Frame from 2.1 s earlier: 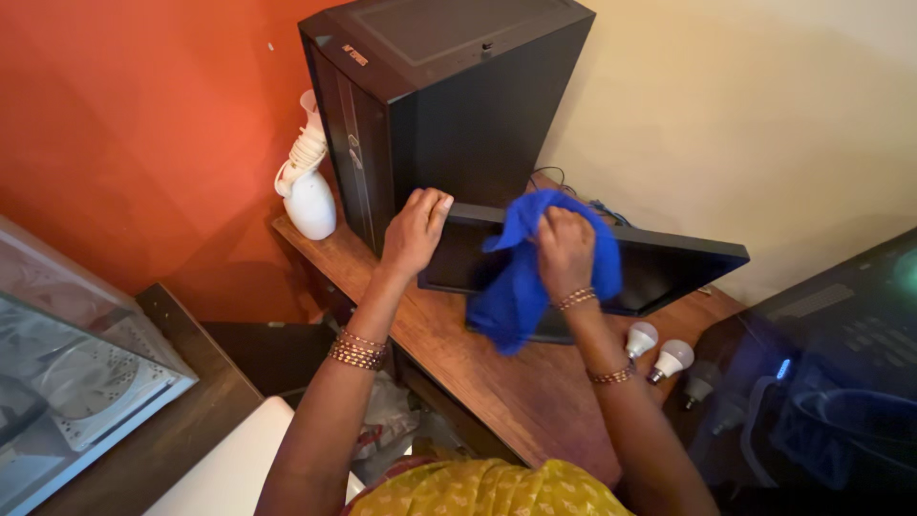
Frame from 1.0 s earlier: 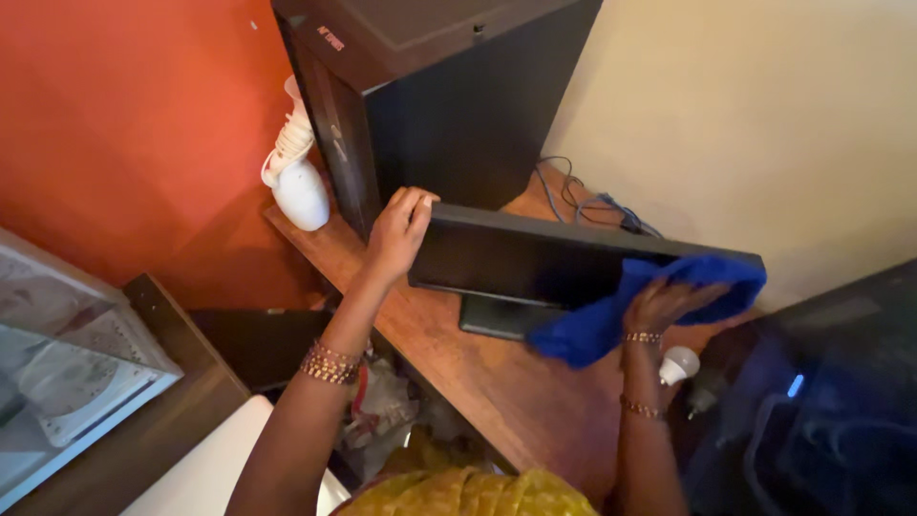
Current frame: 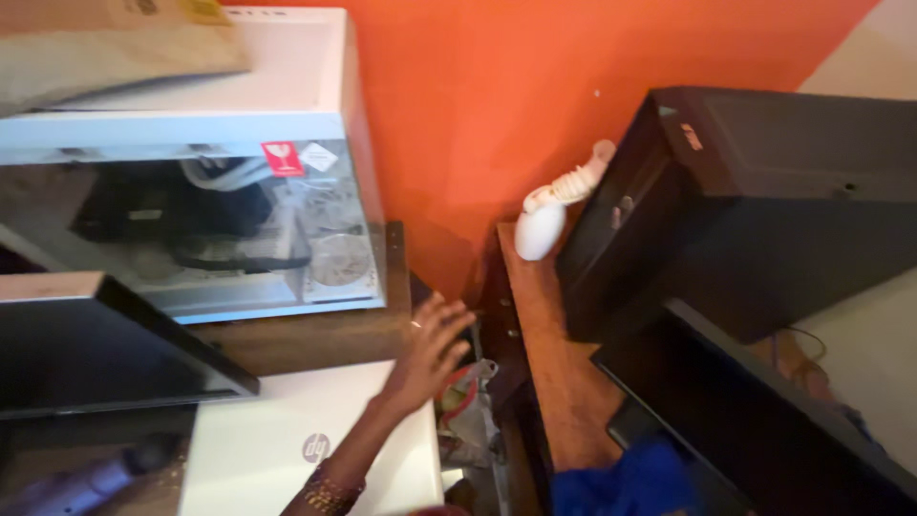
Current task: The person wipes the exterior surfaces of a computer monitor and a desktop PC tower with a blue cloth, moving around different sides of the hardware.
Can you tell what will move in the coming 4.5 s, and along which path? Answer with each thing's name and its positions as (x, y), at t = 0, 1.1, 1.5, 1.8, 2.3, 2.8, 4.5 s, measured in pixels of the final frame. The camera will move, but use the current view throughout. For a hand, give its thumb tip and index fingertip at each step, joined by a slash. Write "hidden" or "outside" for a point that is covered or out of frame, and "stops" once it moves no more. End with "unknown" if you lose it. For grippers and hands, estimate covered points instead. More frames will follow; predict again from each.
blue cloth: (628, 484) (347, 203) (394, 178) (387, 127) (396, 125) (416, 201) (394, 329)
left hand: (467, 346)/(470, 314) (272, 75)/(286, 73) (275, 84)/(288, 75) (270, 81)/(279, 78) (275, 89)/(280, 92) (259, 81)/(275, 74) (279, 88)/(292, 79)
right hand: (623, 488)/(640, 480) (357, 117)/(333, 96) (350, 62)/(334, 50) (339, 22)/(333, 23) (339, 9)/(344, 12) (425, 151)/(416, 147) (404, 302)/(396, 301)

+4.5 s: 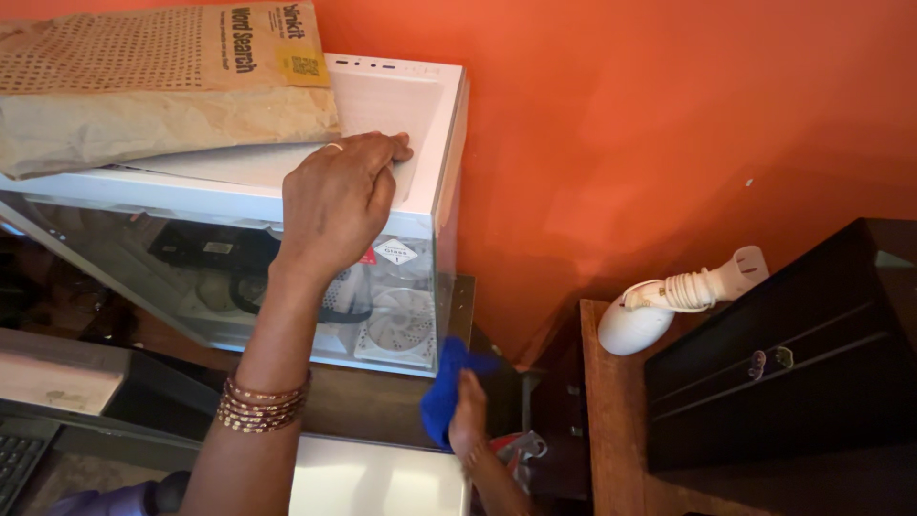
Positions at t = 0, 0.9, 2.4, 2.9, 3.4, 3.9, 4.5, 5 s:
blue cloth: (447, 394) (524, 221) (517, 196) (466, 324) (462, 384) (455, 315) (457, 355) (461, 276)
right hand: (464, 367)/(454, 361) (482, 143)/(465, 151) (491, 100)/(496, 83) (462, 276)/(452, 265) (470, 359)/(475, 355) (458, 277)/(460, 250) (465, 331)/(459, 304) (473, 195)/(471, 173)

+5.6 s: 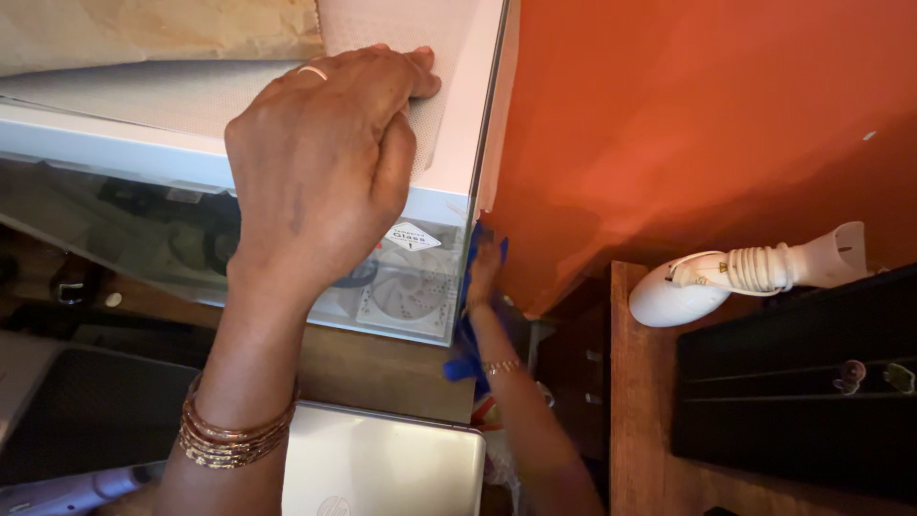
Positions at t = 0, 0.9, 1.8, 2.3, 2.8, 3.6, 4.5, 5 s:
blue cloth: (470, 308) (453, 310) (493, 353) (425, 406) (434, 513) (241, 329) (137, 287) (284, 272)
left hand: (385, 113)/(414, 89) (389, 94)/(427, 79) (377, 101)/(414, 78) (421, 110)/outside (400, 505)/(411, 459) (315, 319)/(303, 258) (252, 240)/(198, 189) (288, 257)/(272, 168)
right hand: (481, 238)/(480, 232) (468, 294)/(468, 278) (452, 350)/(455, 329) (439, 407)/(438, 385) (414, 454)/(399, 445) (424, 170)/(424, 137) (426, 156)/(419, 135) (438, 159)/(430, 136)

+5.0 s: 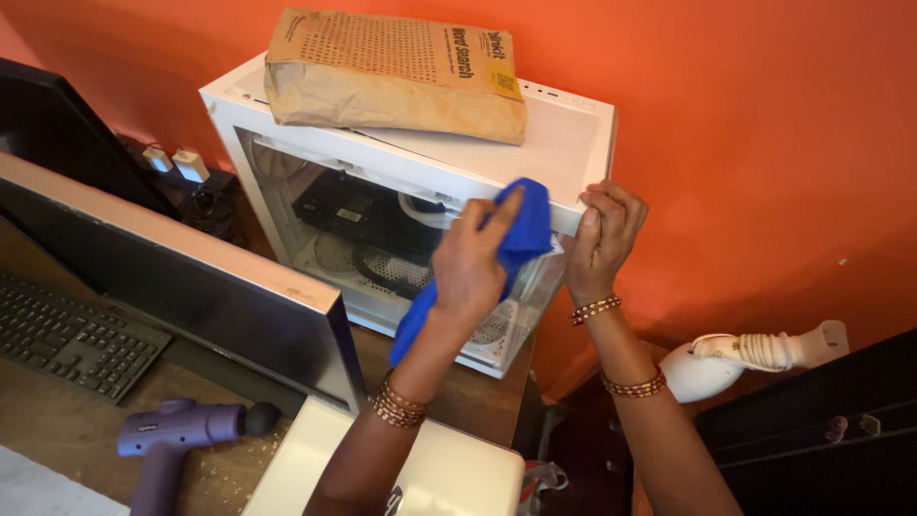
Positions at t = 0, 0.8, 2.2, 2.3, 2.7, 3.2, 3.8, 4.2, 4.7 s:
blue cloth: (494, 251) (408, 237) (404, 264) (402, 266) (405, 264) (407, 263) (408, 270) stops
brown paper bag: (396, 75) (396, 75) (393, 63) stops
white mesh dust filter sheet: (466, 152) (466, 152) (535, 137) stops
left hand: (492, 246)/(517, 195) (441, 136)/(431, 143) (432, 187)/(410, 152) (428, 188)/(411, 152) (435, 193)/(417, 150) (433, 195)/(421, 157) (441, 196)/(423, 161) (433, 194)/(421, 164) (431, 196)/(424, 162)
right hand: (592, 209)/(587, 199) (573, 209)/(574, 198) (379, 136)/(387, 136) (372, 125)/(383, 127) (349, 125)/(360, 118) (333, 108)/(345, 110) (340, 103)/(348, 106) (373, 125)/(370, 122) (377, 116)/(380, 116)

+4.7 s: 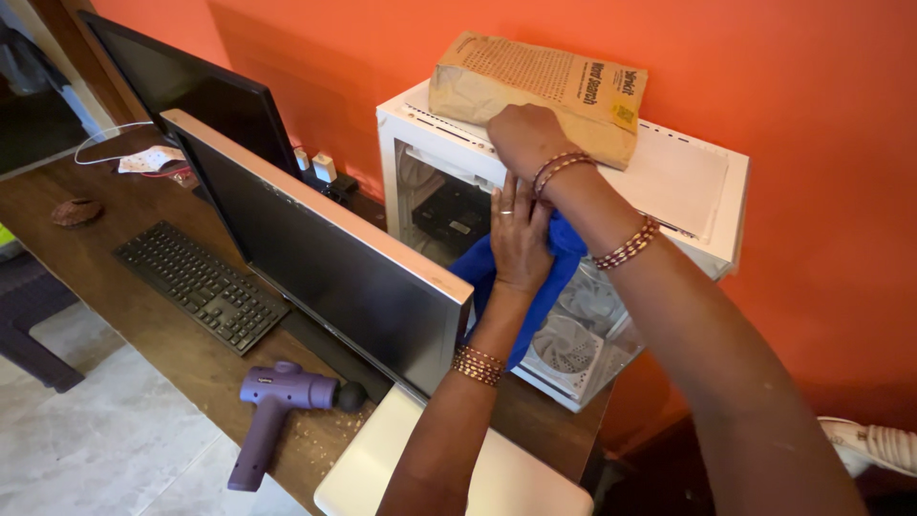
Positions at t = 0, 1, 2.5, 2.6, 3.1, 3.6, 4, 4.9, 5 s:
blue cloth: (516, 280) (523, 271) (539, 409) (534, 388) (512, 447) (549, 422) (551, 373) (537, 299) (519, 285)
white mesh dust filter sheet: (652, 176) (603, 174) stops
left hand: (547, 214)/(547, 183) (545, 211)/(547, 170) (522, 383)/(529, 364) (535, 380)/(537, 359) outside (554, 356)/(528, 360) (542, 289)/(561, 301) (561, 227)/(558, 222) (528, 214)/(529, 207)
right hand: (511, 140)/(512, 140) (642, 204)/(650, 184) (681, 230)/(683, 227) (681, 229)/(681, 232) (682, 228)/(683, 233) (685, 230)/(687, 231) (686, 228)/(686, 228) (691, 230)/(686, 239) (692, 230)/(687, 239)

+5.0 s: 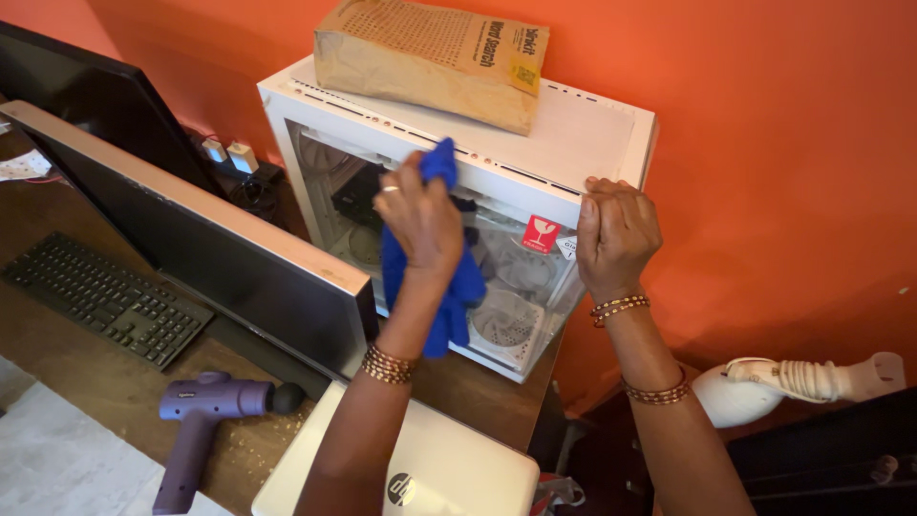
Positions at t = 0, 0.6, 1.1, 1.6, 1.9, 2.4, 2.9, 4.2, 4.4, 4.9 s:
blue cloth: (436, 265) (447, 265) (366, 219) (453, 274) (432, 272) (398, 253) (378, 275) (457, 259) (471, 275) (434, 241)
left hand: (436, 190)/(436, 183) (487, 218)/(489, 207) (389, 172)/(369, 150) (487, 237)/(483, 227) (431, 214)/(422, 210) (433, 212)/(425, 191) (394, 235)/(384, 230) (517, 210)/(497, 193) (571, 244)/(568, 228) (470, 172)/(460, 178)
right hand: (590, 194)/(587, 203) (591, 193)/(589, 202) (587, 193)/(587, 196) (589, 193)/(587, 198) (588, 194)/(587, 197) (591, 195)/(591, 200) (592, 194)/(590, 199) (588, 196)/(584, 198) (590, 203)/(587, 191) (593, 205)/(600, 184)

